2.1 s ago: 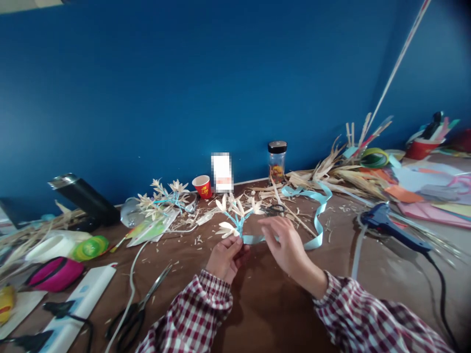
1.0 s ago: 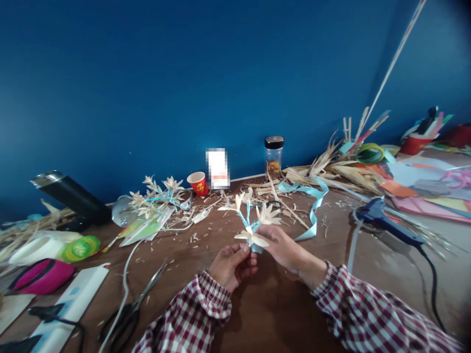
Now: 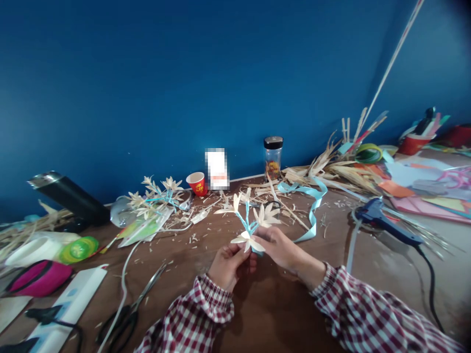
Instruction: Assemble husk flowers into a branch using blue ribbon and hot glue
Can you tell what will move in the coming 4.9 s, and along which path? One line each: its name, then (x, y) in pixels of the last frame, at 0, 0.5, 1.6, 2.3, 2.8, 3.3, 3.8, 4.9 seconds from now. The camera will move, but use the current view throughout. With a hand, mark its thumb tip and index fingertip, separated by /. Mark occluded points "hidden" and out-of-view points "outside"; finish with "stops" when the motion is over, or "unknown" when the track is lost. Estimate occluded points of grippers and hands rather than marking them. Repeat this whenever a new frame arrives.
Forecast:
husk flower branch with blue-wrapped stems: (248, 225) (255, 223) (267, 229) stops
long light blue ribbon: (313, 214) (312, 215) (349, 261) stops
left hand: (253, 246)/(253, 250) (221, 232)/(219, 231) outside outside outside (248, 297)/(251, 293) (210, 201)/(212, 192) (243, 199)/(244, 195)
right hand: (250, 236)/(249, 247) (258, 234)/(267, 244) outside outside outside (298, 328)/(278, 318) (272, 205)/(262, 200) (294, 249)/(288, 245)

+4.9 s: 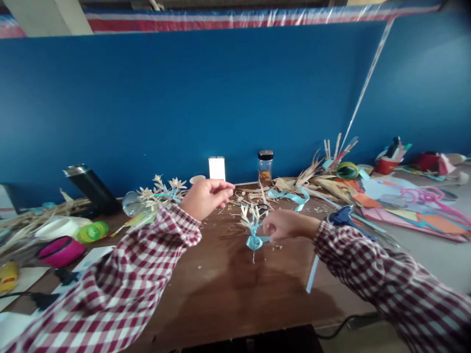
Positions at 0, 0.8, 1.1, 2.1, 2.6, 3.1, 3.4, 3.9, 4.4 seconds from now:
husk flower branch with blue-wrapped stems: (253, 224) (253, 224) (253, 224) (258, 203) (254, 201) (236, 213) (238, 220) stops
long light blue ribbon: (299, 207) (299, 207) (299, 207) (302, 207) (307, 210) (302, 220) (298, 218) (294, 215) (291, 212)
left hand: (233, 191)/(235, 189) (228, 217)/(227, 220) (244, 234)/(243, 222) (256, 226)/(255, 222) (258, 217)/(255, 216) (242, 227)/(239, 227) (242, 234)/(239, 232) (243, 240)/(242, 239) (245, 239)/(245, 238)
right hand: (273, 238)/(269, 235) (311, 182)/(315, 188) (303, 194)/(303, 193) (260, 205)/(261, 211) (257, 203)/(258, 209) (247, 225)/(246, 229) (242, 236)/(244, 242) (241, 241)/(245, 247) (246, 240)/(247, 245)

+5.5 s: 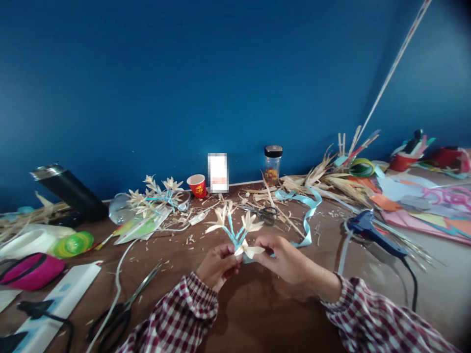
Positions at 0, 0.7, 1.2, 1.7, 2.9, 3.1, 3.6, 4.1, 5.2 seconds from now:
husk flower branch with blue-wrapped stems: (236, 235) (246, 232) (231, 230) (233, 231) (229, 226) (226, 228) (220, 226) stops
left hand: (243, 255)/(238, 255) (243, 255)/(241, 255) (240, 248)/(238, 246) (237, 242)/(238, 239) (236, 242)/(235, 239) (235, 242)/(231, 236) (230, 238)/(226, 237) stops
right hand: (255, 255)/(259, 260) (249, 254)/(250, 259) (251, 251)/(256, 258) (251, 253)/(255, 259) (247, 278)/(242, 272) (249, 280)/(243, 283) (277, 300)/(279, 308) (298, 270)/(293, 272) (385, 233)/(385, 231)

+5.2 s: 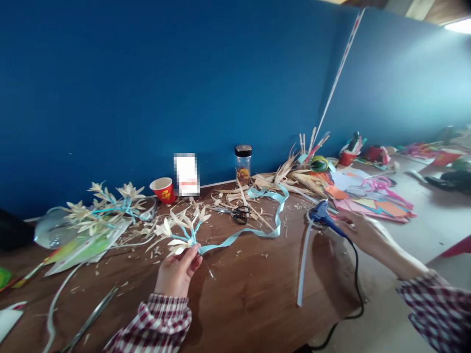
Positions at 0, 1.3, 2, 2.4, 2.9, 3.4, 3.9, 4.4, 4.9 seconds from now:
husk flower branch with blue-wrapped stems: (186, 233) (195, 238) (197, 238) (195, 237) (192, 237) (192, 239) (192, 239) (195, 242) (195, 241)
long light blue ribbon: (278, 217) (278, 217) (278, 218) (279, 219) (274, 212) (272, 217) (271, 219) stops
blue hot glue gun: (323, 216) (326, 200) (341, 187) (329, 199) (262, 233) (244, 245) (235, 249) (227, 252) (225, 256)
left hand: (198, 246)/(195, 244) (204, 250)/(200, 249) (207, 250)/(202, 250) (202, 249)/(200, 250) (202, 253)/(198, 251) (203, 251)/(187, 243) (204, 247)/(193, 247) (205, 251)/(191, 252) (203, 255)/(191, 246)
right hand: (336, 220)/(336, 217) (338, 209)/(334, 200) (352, 206)/(348, 193) (340, 209)/(332, 202) (274, 240)/(270, 244) (256, 251)/(256, 260) (247, 256)/(252, 272) (237, 259)/(242, 274) (234, 263)/(239, 277)

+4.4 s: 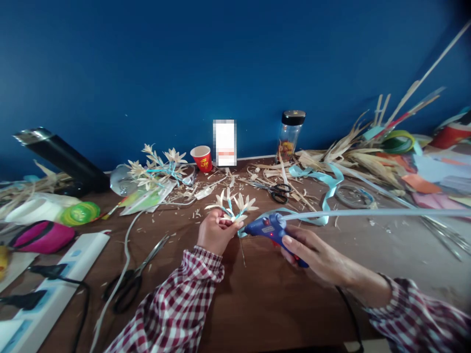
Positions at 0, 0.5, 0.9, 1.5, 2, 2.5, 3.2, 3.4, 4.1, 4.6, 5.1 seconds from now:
blue hot glue gun: (273, 228) (269, 231) (270, 230) (264, 236) (268, 232) (266, 231) (269, 232) (271, 230) (273, 226) (274, 227) (277, 232)
right hand: (283, 237)/(286, 254) (277, 240)/(281, 255) (278, 241)/(282, 255) (274, 247)/(273, 253) (277, 243)/(282, 260) (275, 241)/(282, 258) (281, 243)/(288, 258) (281, 240)/(290, 260) (281, 235)/(290, 256) (281, 235)/(291, 256) (286, 240)/(294, 261)

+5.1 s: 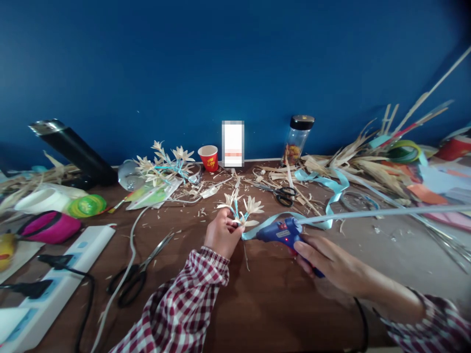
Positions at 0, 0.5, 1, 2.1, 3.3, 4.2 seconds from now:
long light blue ribbon: (329, 206) (329, 207) (330, 206) (332, 208) (339, 206) (339, 210)
blue hot glue gun: (284, 233) (277, 233) (276, 232) (285, 230) (377, 215) (390, 224)
left hand: (243, 227)/(236, 217) (244, 227)/(235, 216) (243, 227)/(235, 216) (243, 226)/(235, 216) (244, 225)/(236, 216) (247, 218)/(238, 221)
right hand: (294, 242)/(301, 263) (287, 243)/(296, 264) (286, 242)/(295, 264) (292, 242)/(300, 261) (386, 232)/(382, 217) (260, 232)/(257, 244)

